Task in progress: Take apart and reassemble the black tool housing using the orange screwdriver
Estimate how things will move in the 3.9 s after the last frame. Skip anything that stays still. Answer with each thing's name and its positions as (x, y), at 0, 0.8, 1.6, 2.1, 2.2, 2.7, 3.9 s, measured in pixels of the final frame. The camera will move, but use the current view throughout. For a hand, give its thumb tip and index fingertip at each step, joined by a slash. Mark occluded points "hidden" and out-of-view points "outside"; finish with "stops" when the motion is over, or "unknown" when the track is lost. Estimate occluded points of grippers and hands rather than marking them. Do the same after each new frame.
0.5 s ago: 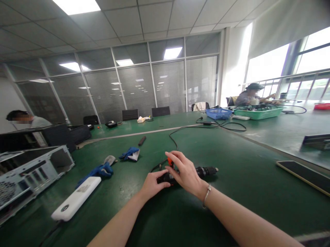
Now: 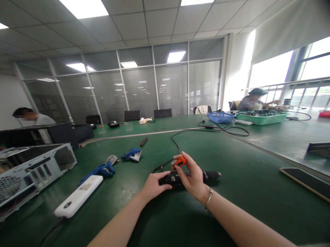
orange-handled screwdriver: (179, 163) (159, 166) (158, 170) (157, 172) stops
black housing cover half: (179, 178) (186, 174) stops
left hand: (172, 188)/(173, 174) (167, 183)/(167, 184) (165, 181)/(168, 182) (165, 180)/(170, 179) (166, 181)/(171, 179) (165, 183)/(169, 182) (165, 182)/(168, 182)
right hand: (178, 168)/(180, 154) (162, 172)/(153, 160) (162, 176)/(154, 163) (162, 177)/(153, 165) stops

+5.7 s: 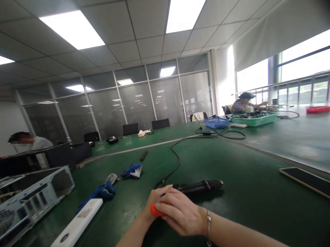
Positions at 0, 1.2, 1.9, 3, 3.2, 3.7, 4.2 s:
orange-handled screwdriver: (157, 210) (182, 230) stops
black corded electric tool body: (192, 188) (189, 188) (236, 158) (248, 159) (252, 160) stops
black housing cover half: (186, 187) (184, 188) (232, 155) (234, 151) (225, 158) (221, 159) (189, 175)
left hand: (170, 197)/(175, 187) (174, 200)/(173, 184) (164, 191)/(163, 182) (163, 190)/(165, 189) (163, 191)/(165, 189) (164, 192)/(166, 191) (163, 190)/(165, 186)
right hand: (165, 218)/(153, 209) (205, 191)/(197, 180) (238, 160)/(242, 162) (240, 156)/(244, 156) (232, 161)/(236, 162) (229, 164)/(234, 167) (200, 178)/(198, 175)

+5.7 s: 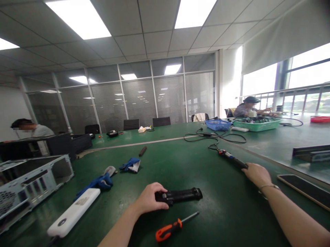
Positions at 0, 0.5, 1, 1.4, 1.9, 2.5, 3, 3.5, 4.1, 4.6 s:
black corded electric tool body: (239, 163) (194, 170) (184, 181) (183, 180) (180, 180) (180, 181) stops
black housing cover half: (179, 196) (180, 196) (180, 197) (180, 197) (179, 189) (174, 177) (172, 179) stops
left hand: (169, 210)/(169, 194) (169, 210)/(168, 194) (168, 211)/(168, 194) (169, 211)/(168, 194) (168, 200)/(168, 185) (159, 182)/(160, 172) (158, 182)/(161, 175) (157, 181)/(161, 174) (157, 182)/(161, 175) (161, 185)/(163, 176)
right hand: (241, 168)/(242, 168) (205, 176)/(200, 168) (196, 185)/(189, 174) (195, 185)/(188, 174) (192, 195)/(184, 179) (188, 181)/(182, 172) (183, 182)/(177, 173) (183, 182)/(178, 174) stops

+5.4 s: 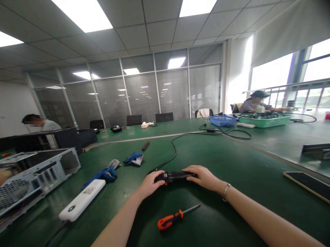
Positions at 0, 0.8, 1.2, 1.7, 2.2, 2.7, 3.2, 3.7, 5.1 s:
orange-handled screwdriver: (177, 215) (177, 215) (177, 215) (177, 215) (177, 215) (166, 169) (173, 169) (167, 173) (170, 172)
black corded electric tool body: (181, 178) (181, 180) (182, 180) (183, 180) (182, 181) (182, 179) (185, 181) (187, 180) (189, 178)
black housing cover half: (176, 176) (177, 177) (177, 177) (179, 177) (178, 178) (169, 180) (171, 181) (167, 181) (168, 179)
left hand: (164, 182)/(166, 173) (164, 186)/(167, 173) (165, 186)/(167, 172) (166, 187)/(167, 175) (166, 184)/(168, 175) (167, 188)/(168, 173) (167, 189)/(170, 176) stops
right hand: (187, 178)/(183, 171) (191, 179)/(187, 174) (191, 179)/(189, 176) (195, 181)/(192, 176) (190, 183)/(186, 170) (168, 179)/(165, 169) (171, 175)/(170, 161) (169, 180)/(163, 168) (171, 177)/(165, 167)

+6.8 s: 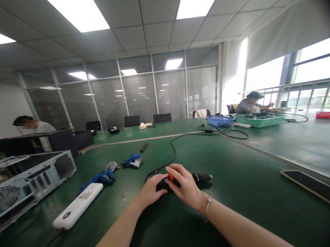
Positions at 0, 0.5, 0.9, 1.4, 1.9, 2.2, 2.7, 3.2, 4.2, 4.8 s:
orange-handled screwdriver: (171, 177) (177, 168) (181, 163) (173, 161) (169, 160) (168, 162) (169, 163) (168, 164) (166, 172) (161, 175)
black corded electric tool body: (189, 180) (184, 181) (183, 182) (183, 183) (186, 182) stops
black housing cover half: (165, 183) (174, 181) (176, 182) (175, 183) (173, 183) (174, 183) (173, 184) (171, 184) (175, 181) (185, 181)
left hand: (168, 192)/(170, 180) (167, 195)/(169, 177) (169, 197)/(170, 179) (169, 196)/(171, 179) (170, 195)/(171, 179) (169, 196)/(171, 179) (169, 197)/(171, 180) (169, 196)/(171, 180) (166, 196)/(168, 184) (165, 196)/(166, 189)
right hand: (171, 180)/(166, 167) (177, 175)/(178, 161) (180, 168)/(182, 155) (172, 167)/(171, 152) (169, 166)/(165, 151) (169, 166)/(166, 155) (170, 167)/(166, 154) (169, 169)/(165, 155) (168, 179)/(167, 166) (164, 181)/(160, 169)

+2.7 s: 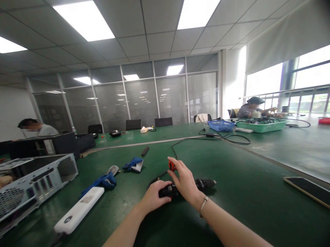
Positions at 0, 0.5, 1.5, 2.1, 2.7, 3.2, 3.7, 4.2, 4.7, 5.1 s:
orange-handled screwdriver: (172, 167) (170, 168) (169, 176) (163, 179) (159, 177) (159, 180) (158, 180) (158, 180) stops
black housing cover half: (175, 189) (174, 189) (177, 186) (188, 186) (185, 185) stops
left hand: (171, 202)/(173, 185) (171, 202)/(174, 185) (168, 201)/(170, 189) (167, 202)/(168, 194) (166, 197)/(167, 195) (165, 197)/(166, 196) (165, 197)/(167, 196) (164, 197)/(166, 197) stops
right hand: (172, 171)/(168, 158) (171, 173)/(167, 159) (171, 183)/(170, 170) (166, 185)/(163, 173) (161, 183)/(155, 168) (160, 185)/(154, 173) (161, 184)/(155, 172) (161, 185)/(155, 172) (161, 187)/(153, 174) (160, 187)/(153, 175)

